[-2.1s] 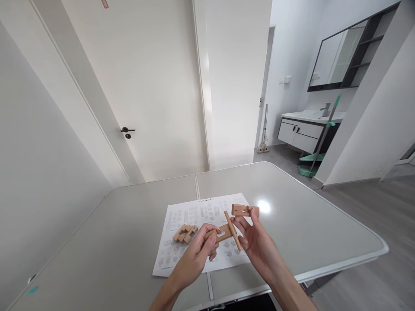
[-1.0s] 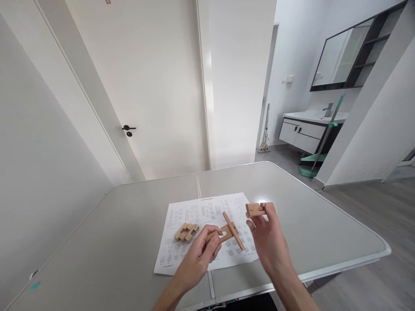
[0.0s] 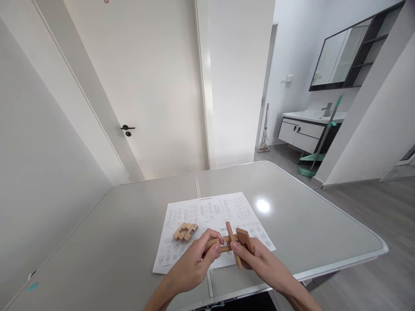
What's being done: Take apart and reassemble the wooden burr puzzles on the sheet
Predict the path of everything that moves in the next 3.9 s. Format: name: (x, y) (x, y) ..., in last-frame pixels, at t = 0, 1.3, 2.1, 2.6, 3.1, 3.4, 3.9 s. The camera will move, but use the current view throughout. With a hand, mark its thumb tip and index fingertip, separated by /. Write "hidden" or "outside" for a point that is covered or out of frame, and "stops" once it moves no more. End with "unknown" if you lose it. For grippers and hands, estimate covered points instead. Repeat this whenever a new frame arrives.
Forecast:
dark wooden cross burr puzzle: (229, 244) (227, 245) (236, 259) (240, 264) (236, 261) (230, 258) (231, 261)
flat dark wooden slotted piece: (244, 239) (241, 239) (247, 232) (245, 235) (245, 228) (247, 219) (230, 225)
left hand: (221, 245)/(224, 250) (223, 239)/(222, 255) (231, 250)/(224, 265) (232, 260)/(231, 270) (228, 255)/(222, 259) (221, 246)/(220, 256) (224, 246)/(225, 256)
right hand: (231, 242)/(230, 254) (227, 243)/(236, 252) (233, 237)/(234, 249) (234, 239)/(236, 252) (245, 222)/(235, 235) (249, 209)/(237, 222) (235, 228)/(221, 221)

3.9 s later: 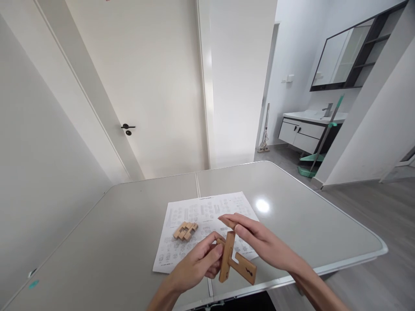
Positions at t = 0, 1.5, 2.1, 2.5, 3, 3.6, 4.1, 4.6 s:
dark wooden cross burr puzzle: (231, 260) (229, 265) (229, 265) (223, 257) (218, 258) (218, 254) (223, 231) (226, 229)
flat dark wooden slotted piece: (230, 224) (227, 251) (230, 249) (220, 243) (216, 245) (217, 241) (224, 220) (227, 220)
left hand: (224, 245)/(225, 255) (219, 244)/(217, 253) (220, 239)/(217, 255) (214, 228)/(225, 233) (206, 223)/(222, 236) (209, 217)/(222, 228) (204, 220)/(215, 211) (225, 232)/(224, 211)
right hand: (235, 227)/(221, 220) (238, 245)/(228, 245) (237, 247)/(235, 246) (232, 240)/(231, 242) (228, 242)/(226, 244) (228, 238)/(229, 241) (234, 223)/(231, 227) (234, 224)/(232, 226)

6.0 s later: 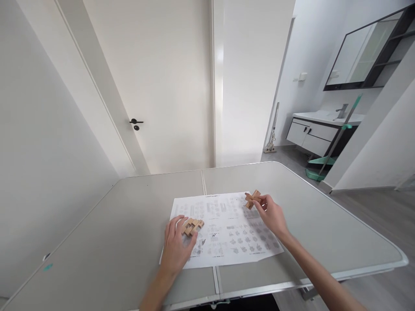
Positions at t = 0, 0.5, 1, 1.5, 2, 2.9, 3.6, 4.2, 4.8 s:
light wooden burr puzzle: (192, 226) (192, 228) (190, 228) (218, 240) (223, 243) (218, 239) (210, 197) stops
left hand: (192, 232)/(189, 220) (193, 236)/(186, 220) (190, 235)/(184, 222) (216, 248)/(211, 230) (220, 266)/(217, 233) (219, 250)/(210, 224) (213, 208)/(207, 197) (215, 214)/(209, 199) (215, 216)/(210, 201)
right hand: (253, 200)/(258, 203) (252, 206)/(259, 203) (234, 249)/(236, 240) (236, 246)/(234, 245) (234, 251)/(234, 238) (234, 238)/(233, 249) (221, 193)/(216, 201) (218, 196)/(216, 203) (216, 199)/(219, 206)

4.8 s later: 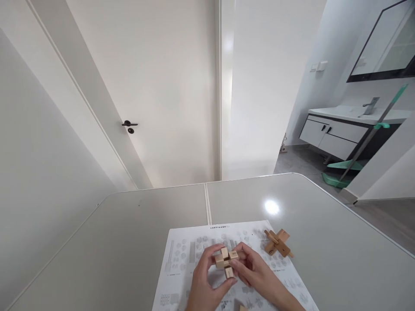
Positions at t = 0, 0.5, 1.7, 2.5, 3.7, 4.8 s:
light wooden burr puzzle: (226, 262) (228, 265) (216, 251) (215, 250) (229, 264) (226, 261)
light wooden notched piece: (243, 308) (243, 308) (243, 308) (228, 280) (235, 266) (232, 263)
left hand: (232, 279)/(223, 249) (234, 285)/(225, 258) (221, 260)/(211, 244) (221, 259)/(211, 244) (231, 282)/(222, 259) (232, 279)/(218, 257)
right hand: (234, 257)/(236, 262) (233, 256)/(239, 264) (234, 266)/(238, 273) (234, 262)/(234, 267) (238, 271)/(232, 252) (235, 263)/(236, 255)

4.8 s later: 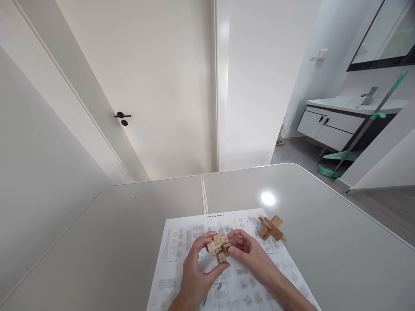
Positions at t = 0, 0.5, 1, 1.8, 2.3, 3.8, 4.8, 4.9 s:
light wooden burr puzzle: (219, 247) (220, 247) (217, 252) (219, 251) (221, 258) (246, 215) stops
left hand: (225, 263)/(211, 243) (225, 262)/(218, 238) (216, 247)/(219, 240) (228, 267)/(220, 236) (227, 270)/(221, 241) (223, 265)/(229, 269) stops
right hand: (228, 248)/(229, 241) (228, 245)/(225, 239) (224, 251)/(222, 246) (229, 247)/(221, 244) (228, 246)/(228, 262) (233, 234)/(233, 239) stops

